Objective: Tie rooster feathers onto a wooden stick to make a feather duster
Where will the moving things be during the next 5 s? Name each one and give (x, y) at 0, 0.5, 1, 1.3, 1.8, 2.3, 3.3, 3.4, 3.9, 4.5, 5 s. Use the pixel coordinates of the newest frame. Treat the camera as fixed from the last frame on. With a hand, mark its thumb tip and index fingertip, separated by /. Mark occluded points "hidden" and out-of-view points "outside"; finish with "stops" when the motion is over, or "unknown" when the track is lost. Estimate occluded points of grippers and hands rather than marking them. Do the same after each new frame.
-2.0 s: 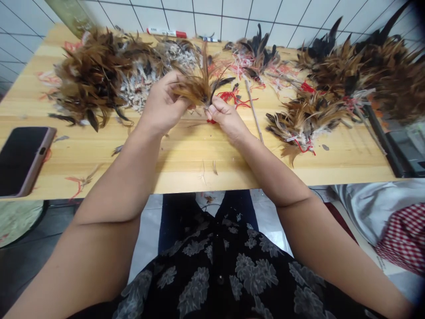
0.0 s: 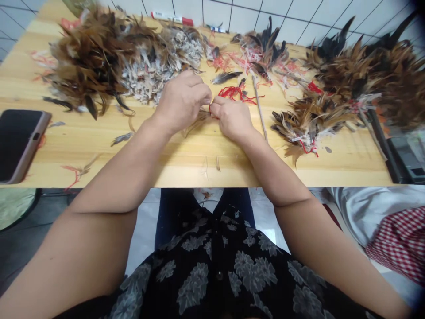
small brown feather bundle: (198, 121) (211, 78) (219, 78) (216, 73) (215, 74) (215, 71) (217, 69) (216, 69) stops
short red tying string: (211, 111) (215, 101) (221, 110) (219, 113) (213, 105) (212, 105) (211, 105) (212, 105) (217, 101) stops
left hand: (209, 98)/(204, 105) (211, 98)/(209, 100) (220, 106)/(215, 114) (219, 104)/(212, 108) (214, 96)/(211, 100) (216, 98)/(215, 99) (211, 105)/(212, 100) (213, 106)/(213, 101) (217, 98)/(214, 98) (216, 94)/(212, 97) (220, 101)/(212, 99)
right hand: (216, 112)/(212, 118) (211, 96)/(218, 105) (217, 111)/(226, 105) (212, 109)/(218, 104) (209, 107)/(216, 104) (208, 104)/(218, 106) (206, 101)/(215, 104) (208, 101)/(215, 104) (208, 104)/(215, 106) stops

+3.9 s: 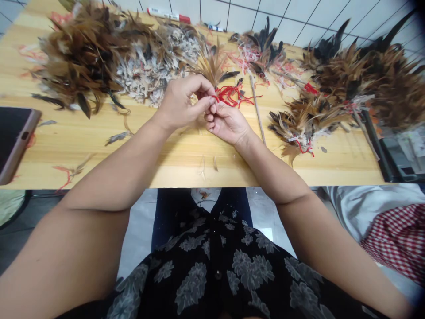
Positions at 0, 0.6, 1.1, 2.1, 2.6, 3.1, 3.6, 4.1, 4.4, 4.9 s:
small brown feather bundle: (212, 69) (213, 71) (212, 71) (216, 78) (219, 88) (206, 90) (211, 101) stops
short red tying string: (214, 100) (216, 102) (213, 101) (214, 104) (213, 101) (203, 94) (209, 104) (209, 102) (209, 103) (209, 108)
left hand: (215, 98)/(211, 97) (213, 94)/(209, 96) (217, 100)/(210, 99) (222, 106)/(209, 99) (223, 97)/(210, 96) (212, 93)/(198, 91) (216, 106)/(207, 101) (217, 103)/(205, 99) (219, 103)/(206, 100) (215, 97)/(200, 98)
right hand: (205, 103)/(212, 106) (207, 104)/(213, 105) (205, 106)/(213, 107) (206, 107)/(212, 110) (207, 102)/(210, 110) (202, 96)/(210, 103) (210, 103)/(212, 106) (205, 100)/(211, 103) (205, 102)/(211, 105) (215, 107)/(216, 109)

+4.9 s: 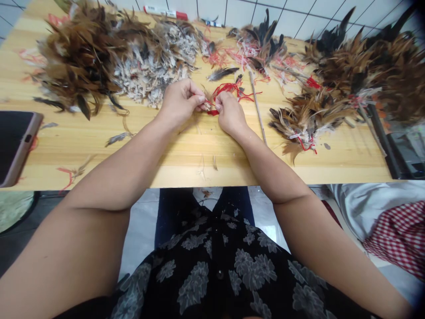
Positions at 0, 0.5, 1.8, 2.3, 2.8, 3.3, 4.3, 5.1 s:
small brown feather bundle: (208, 101) (209, 101) (211, 99) (208, 101) (208, 105) (208, 104) (210, 111) (209, 109)
left hand: (214, 95)/(199, 97) (204, 94)/(195, 95) (211, 87)/(197, 94) (211, 90)/(196, 95) (210, 108)/(203, 103) (213, 111)/(205, 110) (214, 113)/(207, 109) (214, 105)/(212, 106)
right hand: (215, 105)/(215, 107) (222, 113)/(214, 110) (214, 115)/(208, 119) (214, 115)/(209, 117) (205, 106)/(208, 117) (205, 100)/(207, 105) (209, 110)/(206, 110) (201, 102)/(211, 105)

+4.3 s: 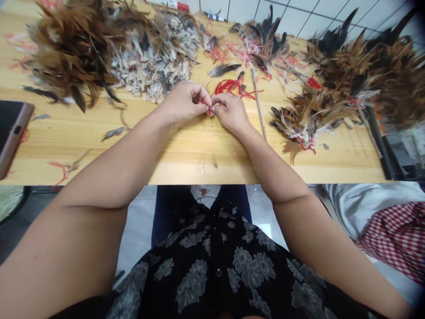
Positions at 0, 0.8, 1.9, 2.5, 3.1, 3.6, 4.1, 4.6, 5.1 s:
small brown feather bundle: (211, 108) (210, 106) (214, 99) (213, 97) (207, 93) (203, 67) (205, 68) (270, 100) (272, 132)
short red tying string: (211, 109) (211, 104) (213, 106) (214, 110) (200, 101) (196, 83) (198, 83) (257, 107) hidden
left hand: (215, 110)/(207, 105) (215, 101)/(213, 102) (209, 109)/(205, 110) (213, 110)/(208, 109) (195, 107)/(195, 108) (200, 98)/(192, 89) (196, 94)/(197, 90) (251, 114)/(255, 113) (265, 118)/(271, 116)
right hand: (210, 107)/(206, 107) (201, 98)/(211, 102) (218, 104)/(219, 106) (213, 104)/(212, 106) (214, 101)/(208, 103) (221, 86)/(218, 91) (332, 100)/(333, 104) (341, 134)/(347, 137) (345, 131)/(340, 125)

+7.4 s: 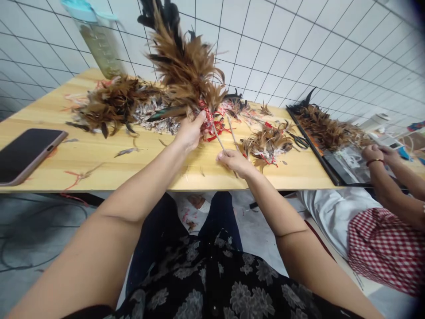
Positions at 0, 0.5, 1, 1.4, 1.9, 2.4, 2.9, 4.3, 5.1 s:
feather duster on wooden stick: (187, 73) (189, 104) (203, 104) (205, 104) (211, 100) (207, 101) (215, 100) (197, 106) (185, 97)
left hand: (211, 106)/(204, 115) (209, 125)/(204, 131) (202, 126)/(200, 126) (196, 118)/(189, 118) (203, 127)/(197, 129) (208, 131)/(203, 132) (204, 126)/(197, 124) (196, 125)/(191, 112) (209, 117)/(202, 130)

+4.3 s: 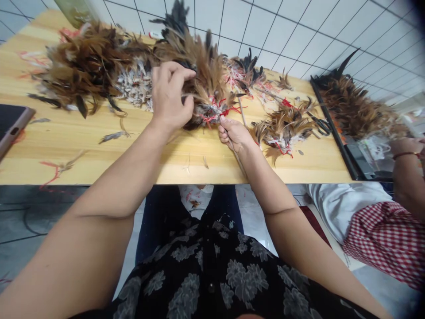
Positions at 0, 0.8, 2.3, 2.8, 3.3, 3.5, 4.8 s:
feather duster on wooden stick: (199, 75) (185, 61) (176, 62) (171, 62) (172, 62) (170, 56) (171, 51)
left hand: (198, 103)/(191, 83) (215, 91)/(206, 109) (217, 109)/(209, 117) (211, 101)/(211, 112) (220, 100)/(216, 109) (211, 89)/(210, 102) (198, 72)/(207, 99)
right hand: (219, 115)/(222, 124) (207, 114)/(207, 124) (193, 101)/(206, 112) (197, 104)/(207, 114) (202, 107)/(203, 106) (198, 108)/(199, 106) (195, 103)/(195, 111)

